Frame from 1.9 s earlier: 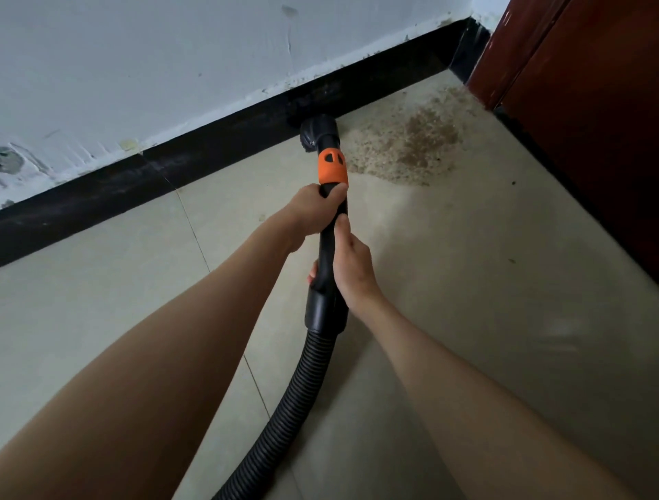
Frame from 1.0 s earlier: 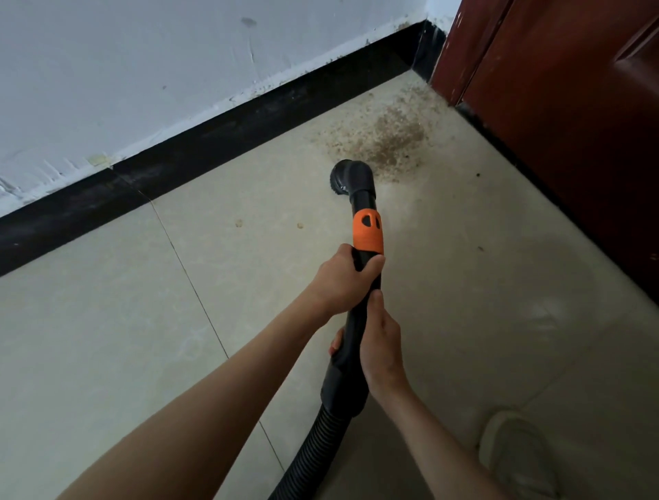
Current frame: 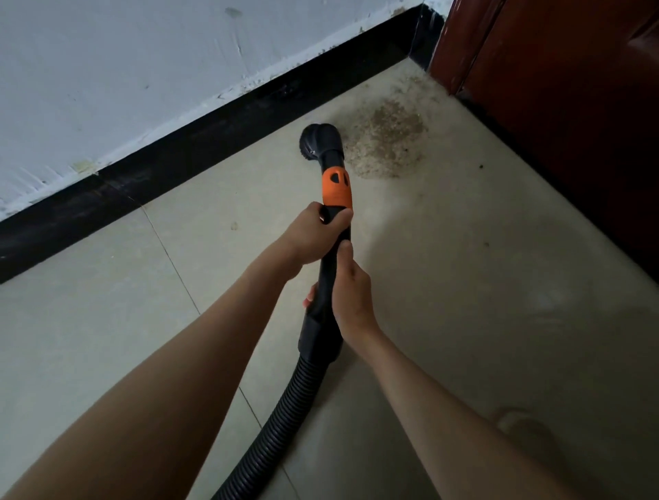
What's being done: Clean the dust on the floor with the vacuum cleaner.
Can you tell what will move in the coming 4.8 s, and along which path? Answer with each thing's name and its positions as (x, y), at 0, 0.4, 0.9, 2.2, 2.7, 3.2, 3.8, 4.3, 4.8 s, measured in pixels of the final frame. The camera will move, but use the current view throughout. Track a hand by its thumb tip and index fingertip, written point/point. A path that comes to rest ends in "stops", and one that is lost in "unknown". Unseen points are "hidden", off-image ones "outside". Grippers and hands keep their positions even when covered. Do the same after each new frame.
black vacuum hose with orange-collared brush nozzle: (319, 338) (362, 415) (328, 334) (374, 419) (366, 381) (332, 306) (331, 283) (389, 396) (430, 407)
left hand: (352, 208)/(337, 214) (422, 285)/(400, 286) (375, 212)/(358, 220) (438, 288)/(416, 291) (435, 261)/(414, 268) (384, 191)/(369, 207) (369, 169)/(359, 184) (443, 264)/(428, 276) (508, 286)/(476, 287)
right hand: (340, 242)/(314, 272) (406, 316)/(371, 342) (361, 241)/(330, 272) (419, 320)/(381, 341) (417, 289)/(378, 308) (369, 218)/(340, 244) (356, 192)/(332, 220) (428, 293)/(393, 321) (495, 311)/(449, 335)

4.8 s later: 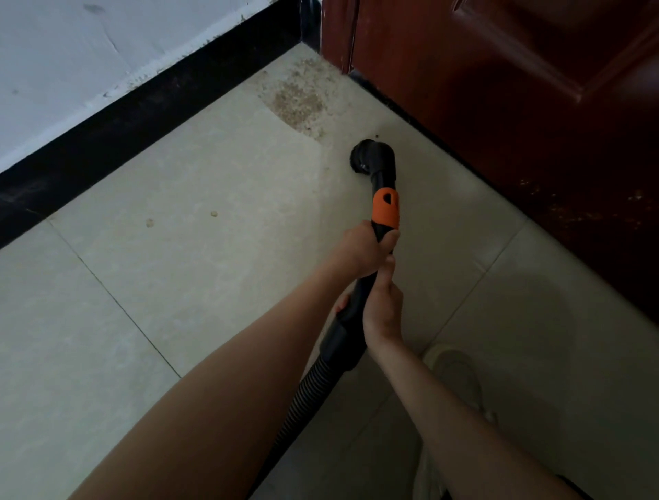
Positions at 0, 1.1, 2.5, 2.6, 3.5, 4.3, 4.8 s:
black vacuum hose with orange-collared brush nozzle: (343, 345) (274, 236) (301, 277) (297, 277) (262, 234) (238, 225) (266, 268)
left hand: (393, 231)/(374, 239) (289, 130)/(284, 150) (401, 199)/(378, 204) (391, 195)/(371, 203) (293, 141)/(285, 156) (277, 135)/(270, 143) (350, 179)/(339, 186)
right hand: (381, 253)/(350, 282) (281, 149)/(264, 179) (394, 163)/(392, 171) (384, 160)/(383, 170) (284, 112)/(289, 123) (269, 105)/(278, 117) (344, 143)/(346, 159)

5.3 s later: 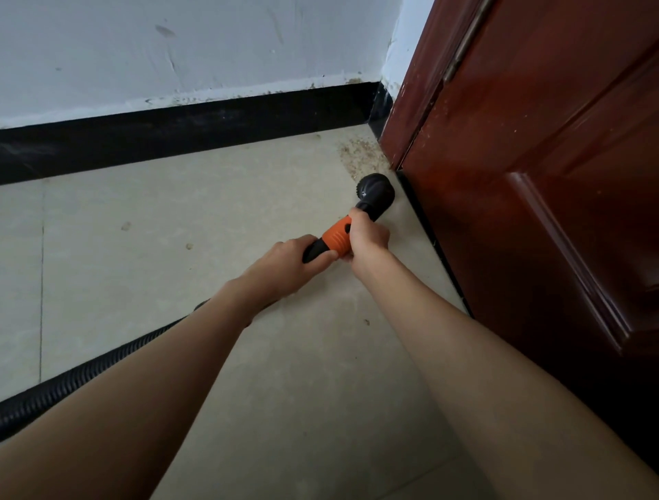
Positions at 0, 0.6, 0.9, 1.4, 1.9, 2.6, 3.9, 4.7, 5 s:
black vacuum hose with orange-collared brush nozzle: (202, 306) (234, 274) (233, 248) (222, 254) (149, 294) (214, 295) (253, 228) (211, 225) (205, 259)
left hand: (334, 251)/(321, 257) (310, 204)/(299, 211) (307, 183)/(296, 189) (296, 190)/(288, 192) (237, 212)/(226, 221) (350, 256)/(333, 260) (328, 171)/(319, 175) (332, 197)/(324, 197) (329, 223)/(319, 227)
right hand: (346, 213)/(350, 226) (322, 170)/(326, 185) (318, 153)/(322, 168) (307, 155)/(313, 171) (245, 171)/(259, 187) (365, 221)/(363, 235) (339, 143)/(339, 158) (350, 164)/(350, 183) (351, 186)/(347, 203)

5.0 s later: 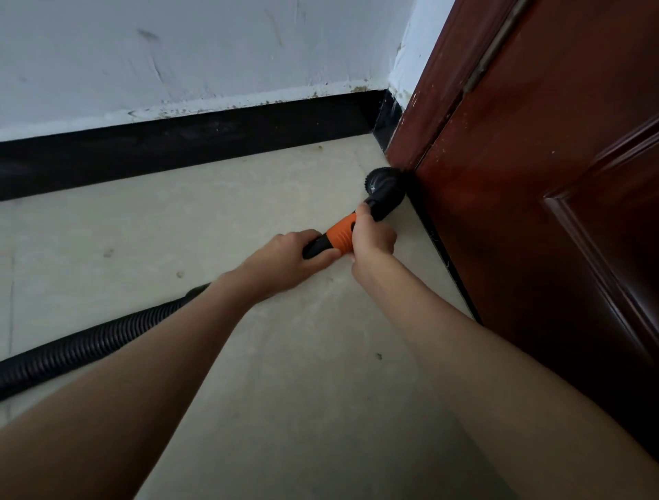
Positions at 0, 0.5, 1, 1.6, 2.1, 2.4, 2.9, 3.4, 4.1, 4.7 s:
black vacuum hose with orange-collared brush nozzle: (198, 292) (192, 258) (206, 231) (157, 306) (186, 447) outside outside hidden hidden hidden
left hand: (337, 249)/(325, 252) (324, 211)/(313, 214) (331, 186)/(321, 187) (299, 253)/(292, 254) (319, 363)/(304, 379) (248, 458)/(225, 480) (204, 499)/outside unknown
right hand: (360, 206)/(354, 223) (336, 173)/(340, 191) (339, 152)/(346, 171) (316, 207)/(316, 221) (362, 302)/(352, 319) (317, 386)/(310, 394) (287, 382)/(280, 398) unknown

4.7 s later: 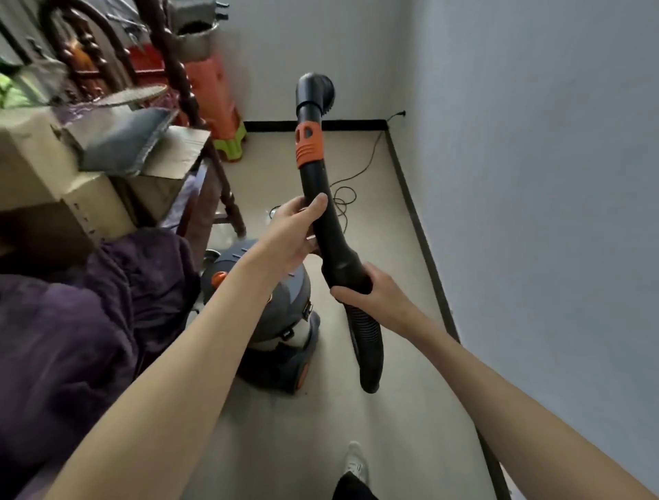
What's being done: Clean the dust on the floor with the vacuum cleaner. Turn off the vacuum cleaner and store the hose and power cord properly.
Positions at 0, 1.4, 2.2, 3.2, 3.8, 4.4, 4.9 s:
black vacuum hose with orange-collared brush nozzle: (346, 274) (264, 254) (267, 259) (272, 209) (287, 193) (278, 204) (265, 195)
left hand: (325, 200)/(330, 204) (212, 285)/(204, 284) (218, 278)/(214, 282) (263, 187)/(263, 192) (302, 223)/(288, 223) (283, 209)/(279, 202) (267, 197)/(263, 193)
right hand: (329, 290)/(339, 278) (255, 253)/(262, 255) (257, 258)/(265, 260) (272, 224)/(272, 226) (283, 181)/(282, 183) (287, 207)/(280, 187) (278, 187)/(276, 177)

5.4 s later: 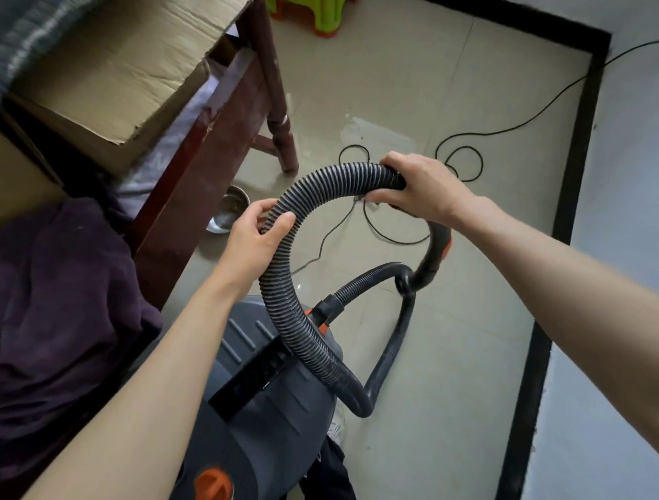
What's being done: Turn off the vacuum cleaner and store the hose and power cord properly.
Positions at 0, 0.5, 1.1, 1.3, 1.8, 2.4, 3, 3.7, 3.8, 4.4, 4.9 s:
black vacuum hose with orange-collared brush nozzle: (324, 183) (350, 248) (340, 280) (345, 279) (337, 269) (321, 259) (322, 260) (333, 269) (443, 330) stops
left hand: (291, 212)/(285, 202) (332, 256)/(317, 250) (326, 270)/(327, 269) (331, 273)/(334, 273) (320, 292)/(325, 273) (317, 313)/(308, 269) (320, 316)/(309, 281) (319, 308)/(311, 269) (326, 306)/(319, 260) unknown
right hand: (364, 194)/(384, 173) (379, 255)/(394, 255) (346, 293)/(344, 297) (331, 306)/(325, 309) (320, 324)/(314, 311) (321, 324)/(318, 297) (322, 332)/(343, 325) (346, 320)/(361, 310) (363, 321)/(384, 293) unknown

